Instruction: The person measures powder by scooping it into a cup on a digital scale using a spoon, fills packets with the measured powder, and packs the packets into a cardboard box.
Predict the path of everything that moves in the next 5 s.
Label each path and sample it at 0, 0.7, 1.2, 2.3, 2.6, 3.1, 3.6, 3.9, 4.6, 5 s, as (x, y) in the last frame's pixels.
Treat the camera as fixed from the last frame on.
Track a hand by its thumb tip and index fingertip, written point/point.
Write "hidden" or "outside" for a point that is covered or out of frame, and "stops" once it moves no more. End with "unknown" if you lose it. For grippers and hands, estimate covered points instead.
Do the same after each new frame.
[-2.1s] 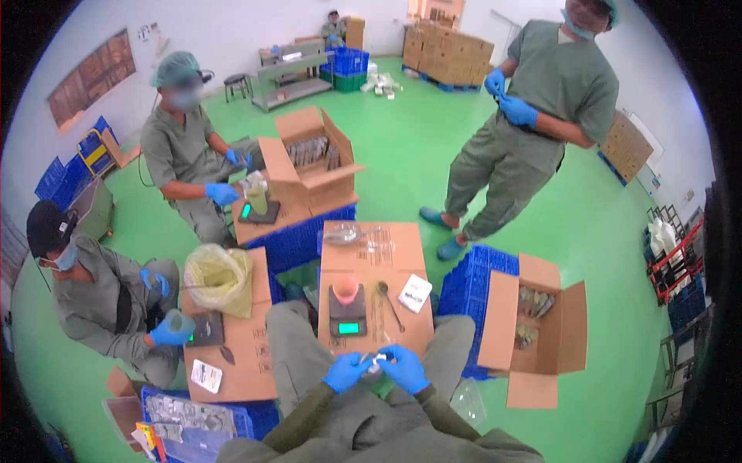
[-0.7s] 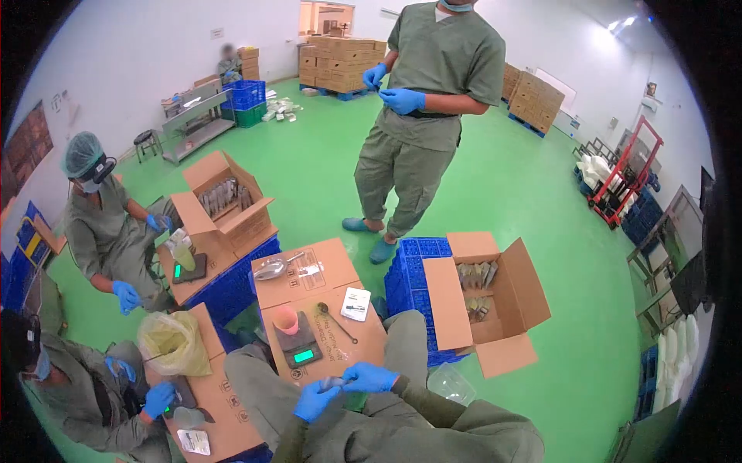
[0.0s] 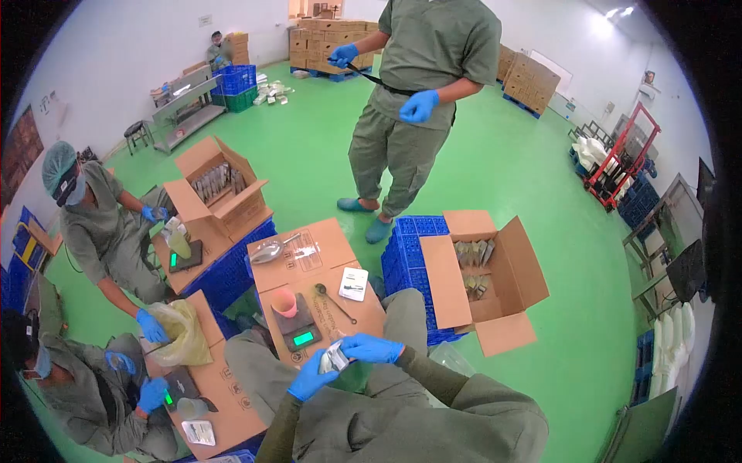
small silver foil packet: (335, 358) (332, 359) (327, 362) (301, 358) (299, 356) (301, 354) (303, 355) (295, 354) (308, 355) (309, 357)
long-handled metal spoon: (334, 302) (334, 302) (334, 302) (330, 300) (328, 282) (190, 319) (180, 330) stops
left hand: (338, 372)/(331, 352) (343, 372)/(325, 348) (335, 370)/(322, 352) (314, 362)/(292, 349) (311, 360)/(292, 352) (310, 357)/(300, 353) (311, 356)/(296, 352) (304, 356)/(293, 350) (319, 360)/(305, 354) (318, 359)/(304, 354)
right hand: (343, 355)/(336, 354) (334, 365)/(331, 365) (327, 367)/(327, 364) (341, 309)/(347, 310) (341, 294)/(345, 295) (203, 317)/(206, 315) (180, 329)/(184, 328) (183, 326)/(187, 326) (189, 325)/(194, 324) (190, 324)/(194, 324)

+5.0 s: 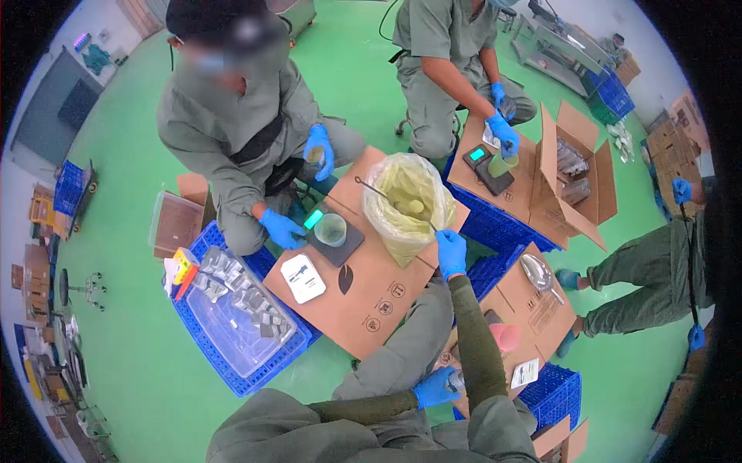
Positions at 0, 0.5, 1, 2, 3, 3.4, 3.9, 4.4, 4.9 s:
long-handled metal spoon: (428, 220) (426, 219) (442, 221) (541, 341) (537, 361) (457, 253) (414, 207) (424, 218) (479, 249)
right hand: (440, 233)/(439, 235) (437, 233)/(436, 234) (455, 237)/(452, 240) (542, 353)/(538, 351) (537, 370)/(540, 366) (470, 263)/(474, 267) (425, 214)/(425, 218) (437, 229)/(435, 230) (488, 270)/(484, 268)

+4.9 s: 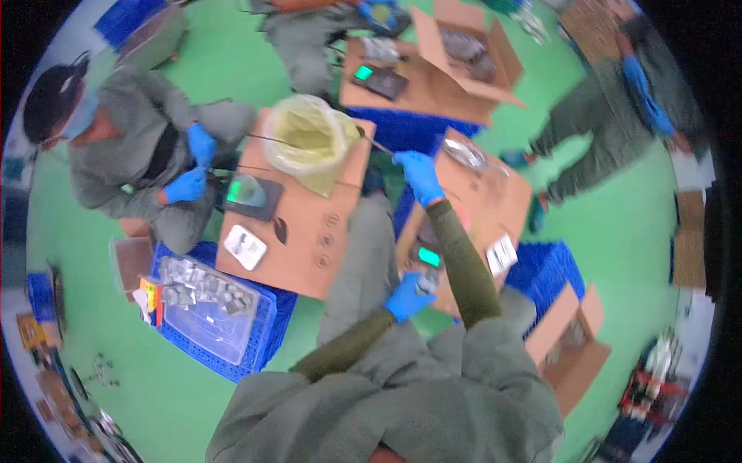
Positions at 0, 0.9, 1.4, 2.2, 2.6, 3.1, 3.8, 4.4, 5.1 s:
small silver foil packet: (427, 282) (424, 287) (429, 292) stops
long-handled metal spoon: (376, 144) (476, 236) (476, 208) (334, 143) (328, 144) (333, 135) (483, 221) (478, 236) (493, 236)
right hand: (398, 161)/(395, 162) (485, 252)/(489, 255) (488, 227)/(488, 228) (345, 148)/(352, 150) (339, 146)/(344, 148) (350, 140)/(355, 145) (494, 242)/(493, 244) (483, 256)/(486, 259) (499, 260)/(498, 261)

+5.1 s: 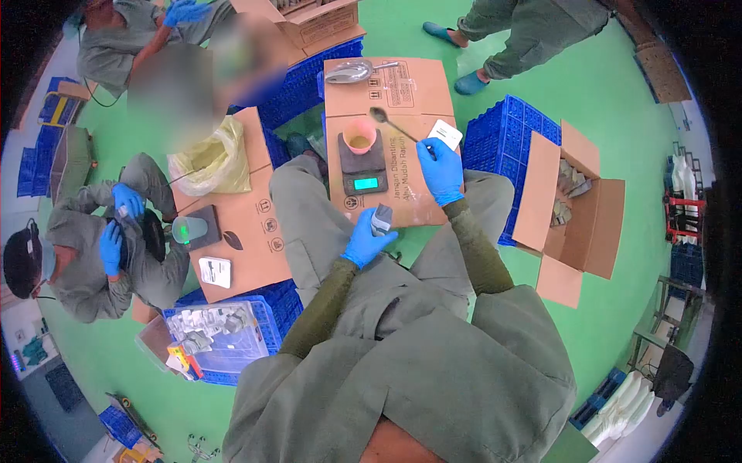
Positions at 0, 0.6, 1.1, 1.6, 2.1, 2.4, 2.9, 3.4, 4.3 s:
long-handled metal spoon: (398, 128) (239, 139) (217, 145) (211, 144) (226, 129) (330, 103) (380, 142) (389, 139) (373, 133)
right hand: (418, 147)/(421, 149) (259, 137)/(267, 136) (224, 145)/(229, 143) (219, 141)/(226, 140) (246, 125)/(250, 128) (356, 112)/(360, 115) (399, 159)/(405, 163) (409, 157)/(411, 157) (385, 134)/(392, 135)

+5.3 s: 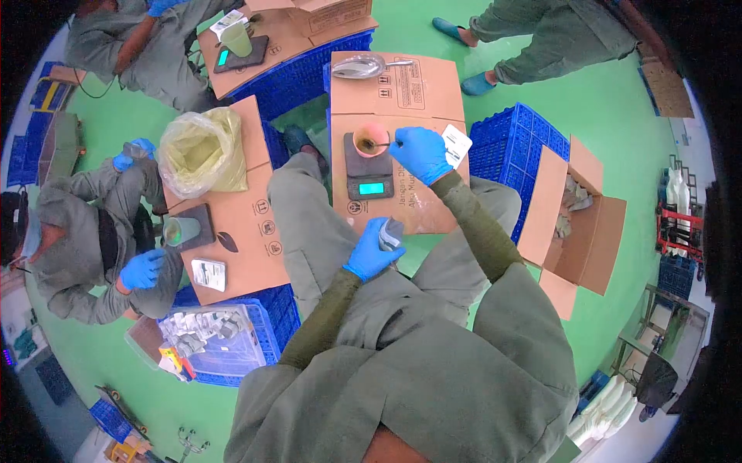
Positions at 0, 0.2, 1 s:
long-handled metal spoon: (383, 144) (387, 143) (231, 123)
right hand: (392, 144)/(399, 145) (403, 143)/(410, 146) (255, 119)/(263, 118)

